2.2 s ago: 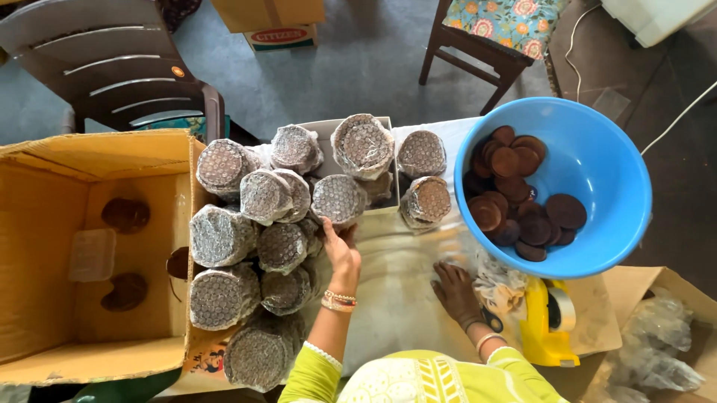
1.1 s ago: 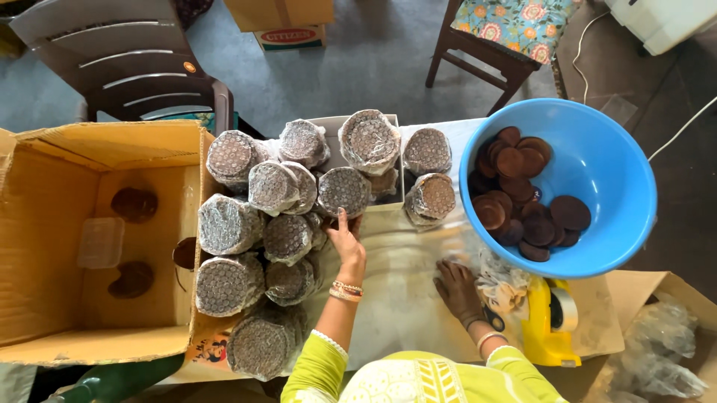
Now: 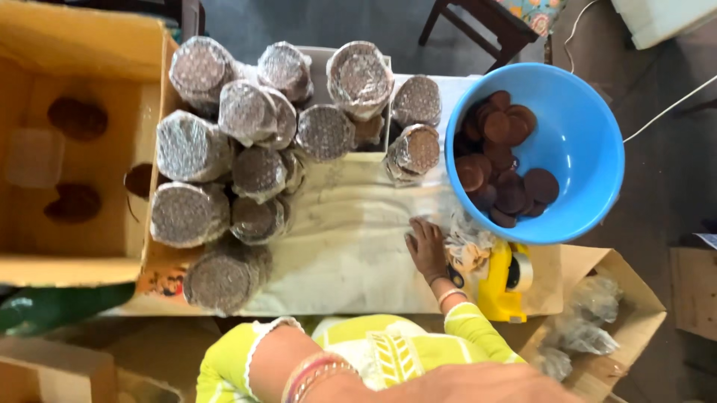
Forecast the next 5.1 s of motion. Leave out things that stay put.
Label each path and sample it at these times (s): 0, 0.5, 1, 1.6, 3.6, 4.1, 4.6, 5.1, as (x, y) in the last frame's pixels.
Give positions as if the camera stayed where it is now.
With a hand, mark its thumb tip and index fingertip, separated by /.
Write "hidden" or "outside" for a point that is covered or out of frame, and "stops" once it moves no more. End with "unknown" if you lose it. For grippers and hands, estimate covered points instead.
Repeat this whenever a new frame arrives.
round wooden coaster holder: hidden hidden hidden hidden (170, 122) (128, 130) (356, 270) (359, 265)
white wiping cloth: (468, 246) (468, 246) (468, 246) (468, 246) (468, 246) (468, 246) (416, 241) (416, 244)
left hand: outside outside (444, 330)/(523, 377) (371, 319)/(394, 276) (183, 128)/(176, 120) (124, 153)/(120, 157) (355, 296)/(346, 284) (363, 287)/(353, 279)

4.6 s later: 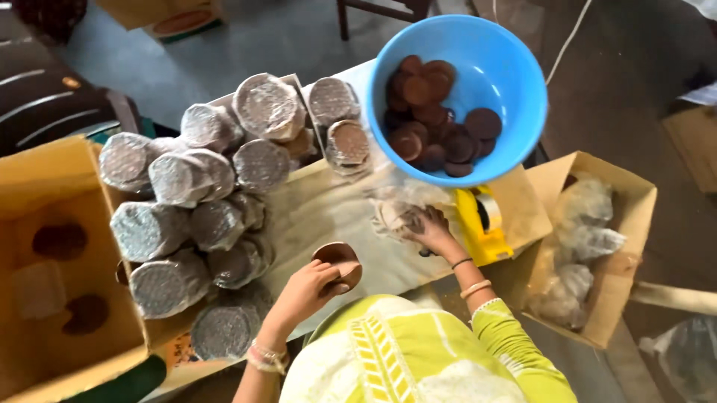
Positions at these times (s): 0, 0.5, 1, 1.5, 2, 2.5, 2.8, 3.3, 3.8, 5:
round wooden coaster holder: (336, 266) (343, 260) (341, 259) (345, 264) (336, 262) (332, 260) (332, 267) (326, 269) (329, 269) (331, 246)
white wiping cloth: (398, 215) (400, 218) (400, 218) (400, 218) (400, 211) (450, 301) (395, 381) (369, 356) (391, 352) (424, 232)
left hand: (345, 289)/(333, 283) (355, 278)/(344, 275) (354, 278)/(342, 273) (355, 280)/(344, 277) (348, 276)/(336, 274) (338, 283)/(332, 274) (343, 282)/(332, 280) (336, 285)/(327, 280) (341, 285)/(331, 281) (341, 272)/(336, 267)
right hand: (406, 232)/(411, 208) (429, 203)/(438, 190) (425, 208)/(427, 195) (426, 192)/(451, 184) (404, 228)/(417, 210) (446, 258)/(453, 258) (452, 296)/(458, 296) (498, 392)/(498, 383) (559, 400)/outside (431, 224)/(419, 203)

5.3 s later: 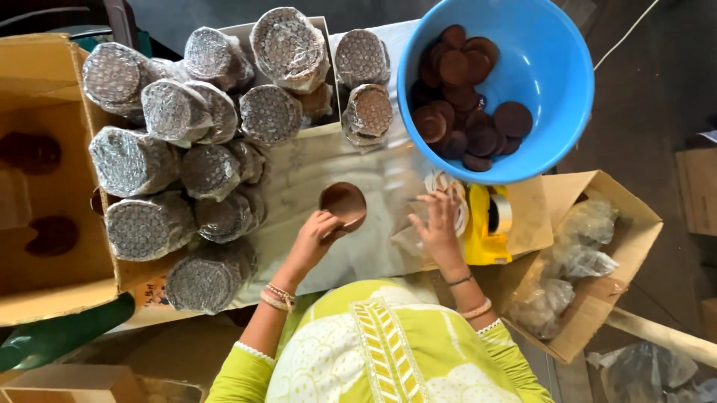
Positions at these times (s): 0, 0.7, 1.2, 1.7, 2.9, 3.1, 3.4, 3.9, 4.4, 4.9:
round wooden coaster holder: (343, 207) (346, 210) (353, 221) (366, 208) (372, 210) (377, 208) (401, 219) (380, 205) (391, 213) (365, 208)
white wiping cloth: (435, 213) (441, 207) (447, 216) (381, 202) (374, 228) (389, 231) (412, 229) (386, 210) (416, 216) (375, 207)
left hand: (340, 234)/(342, 225) (335, 207)/(339, 190) (338, 212)/(353, 192) (359, 203)/(376, 185) (362, 199)/(372, 180) (366, 195)/(375, 182) (390, 215)/(382, 212) (371, 204)/(369, 203) (368, 205)/(375, 196) (355, 209)/(365, 188)
right hand: (411, 220)/(420, 196) (355, 229)/(363, 214) (455, 221)/(449, 208) (376, 215)/(376, 193) (369, 240)/(371, 218) (396, 223)/(398, 207) (436, 191)/(423, 197) (392, 208)/(394, 190) (416, 190)/(410, 189) (373, 195)/(374, 185)

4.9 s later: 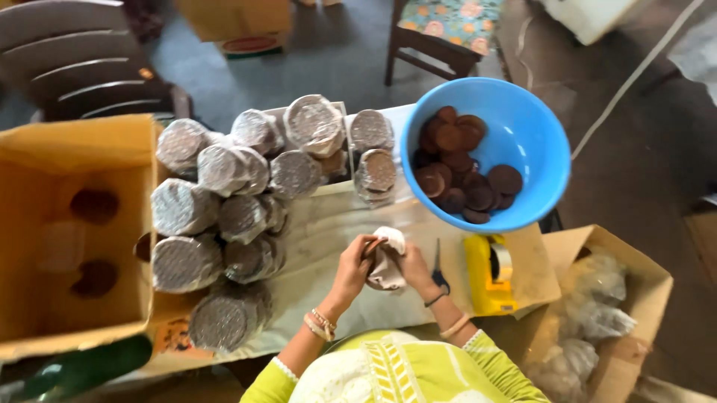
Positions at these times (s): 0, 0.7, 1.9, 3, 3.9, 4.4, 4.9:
round wooden coaster holder: (379, 260) (364, 231) stops
white wiping cloth: (388, 257) (410, 262) (420, 259) (437, 269) (419, 250) (419, 252) (424, 254)
dark wooden coaster: (504, 180) (504, 180) (504, 180) (522, 202) (354, 230) (359, 232) (359, 234)
left hand: (370, 259)/(377, 240) (352, 237)/(350, 217) (351, 276)/(340, 255) (518, 211)/(525, 178) (350, 223)/(341, 214) (348, 233)/(337, 229) (342, 234)/(340, 227)
right hand: (386, 248)/(386, 240) (412, 261)/(423, 246) (408, 271)/(423, 250) (420, 274)/(430, 257) (408, 261)/(425, 242) (412, 263)/(425, 245) (411, 266)/(430, 247)

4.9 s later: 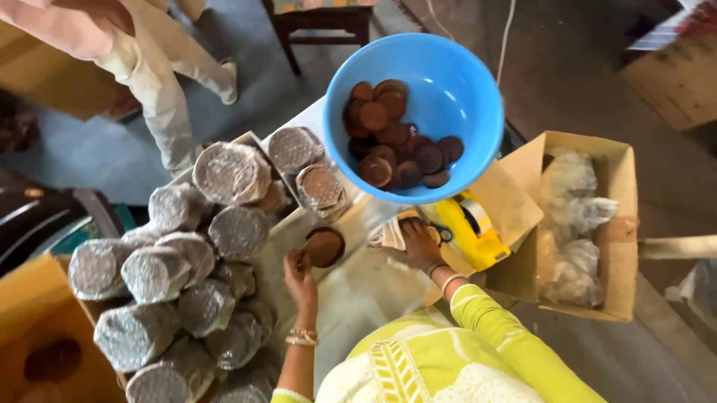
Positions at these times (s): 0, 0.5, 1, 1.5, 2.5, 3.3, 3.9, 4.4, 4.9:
white wiping cloth: (393, 233) (397, 237) (405, 240) (401, 236) (398, 235) (372, 244) (397, 251) stops
dark wooden coaster: (323, 249) (390, 198) (445, 139) (447, 133) stops
brown wooden coaster: hidden hidden hidden (396, 93) (405, 96) (376, 272) (329, 266) (325, 249) (320, 254)
left hand: (307, 256)/(302, 251) (370, 203)/(368, 194) (432, 137)/(432, 129) (406, 102)/(402, 86) (391, 100)/(394, 84) (368, 270)/(361, 258) (318, 270)/(309, 265) (313, 248)/(302, 248) (308, 260)/(300, 254)
right hand: (387, 250)/(396, 223) (394, 259)/(397, 229) (396, 262)/(397, 234) (395, 258)/(397, 231) (398, 254)/(398, 229) (365, 243)/(371, 243) (392, 258)/(395, 253) (396, 253)/(404, 244) (394, 261)/(400, 245)

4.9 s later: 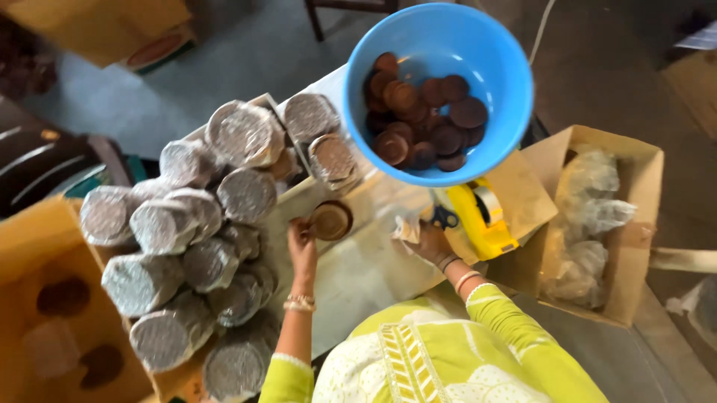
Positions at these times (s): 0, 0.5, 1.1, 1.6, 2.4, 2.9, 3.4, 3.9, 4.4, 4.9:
brown wooden coaster: (328, 222) (420, 161) (476, 107) (481, 94) stops
brown wooden coaster: hidden hidden hidden (450, 86) (450, 86) (450, 86) (450, 86) (450, 86) (444, 94) (453, 114)
left hand: (315, 227)/(308, 220) (402, 164)/(400, 155) (462, 118)/(459, 110) (444, 115)/(447, 109) (433, 114)/(433, 104) (396, 104)/(398, 105) (401, 117)/(399, 112) (424, 80)/(423, 71) (437, 86)/(438, 81) (432, 114)/(434, 110)
right hand: (401, 238)/(409, 223) (405, 245)/(408, 231) (407, 250)/(408, 233) (408, 246)/(409, 233) (407, 249)/(411, 234) (406, 247)/(409, 229) (408, 247)/(409, 228) (410, 248)/(415, 233) (412, 248)/(412, 232) (406, 248)/(411, 230)

